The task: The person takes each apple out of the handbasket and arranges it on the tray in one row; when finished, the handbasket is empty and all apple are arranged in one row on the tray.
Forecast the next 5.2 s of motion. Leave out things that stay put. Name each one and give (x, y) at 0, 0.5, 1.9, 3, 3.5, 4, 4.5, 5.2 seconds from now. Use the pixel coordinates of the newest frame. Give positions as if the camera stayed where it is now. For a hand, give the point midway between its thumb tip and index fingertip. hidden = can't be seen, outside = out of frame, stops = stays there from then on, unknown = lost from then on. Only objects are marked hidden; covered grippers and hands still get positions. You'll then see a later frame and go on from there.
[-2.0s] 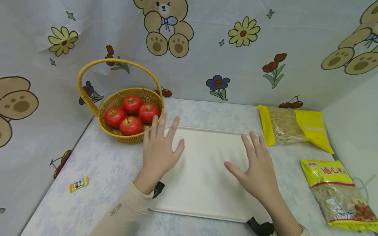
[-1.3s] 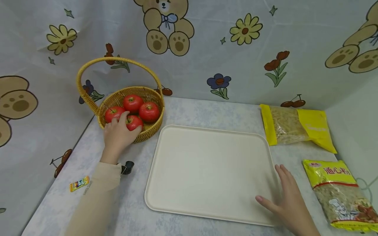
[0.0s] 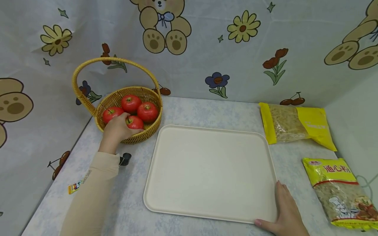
red apple: (133, 124) (130, 120) (262, 152) stops
left hand: (137, 123) (133, 118) (268, 154) (239, 137) (164, 115) (150, 107) (152, 108) (149, 105)

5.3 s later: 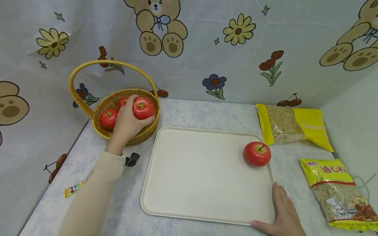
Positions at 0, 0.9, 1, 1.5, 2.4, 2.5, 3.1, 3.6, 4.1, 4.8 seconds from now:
red apple: (143, 108) (221, 144) (225, 146) (232, 147) stops
left hand: (148, 107) (228, 144) (232, 146) (240, 147) (240, 148) (240, 148) (229, 141) (160, 124) (115, 113) (114, 114)

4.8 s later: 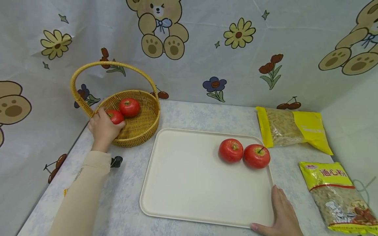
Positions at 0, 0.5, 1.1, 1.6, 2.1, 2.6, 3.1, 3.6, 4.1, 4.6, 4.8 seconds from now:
red apple: (113, 118) (117, 121) (120, 120) (146, 115) (195, 140) (207, 147) stops
left hand: (114, 114) (118, 120) (122, 118) (150, 114) (200, 139) (213, 147) (212, 147) (205, 139) (149, 114) (129, 107) (129, 106)

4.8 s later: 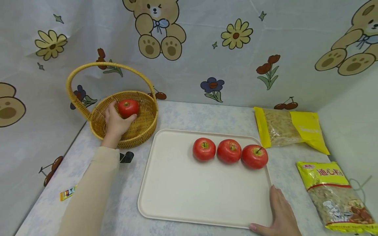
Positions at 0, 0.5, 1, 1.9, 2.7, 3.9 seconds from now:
red apple: (128, 109) (129, 108) (129, 108) (131, 109) (168, 126) (178, 147)
left hand: (126, 107) (126, 105) (129, 107) (133, 108) (171, 126) (181, 146)

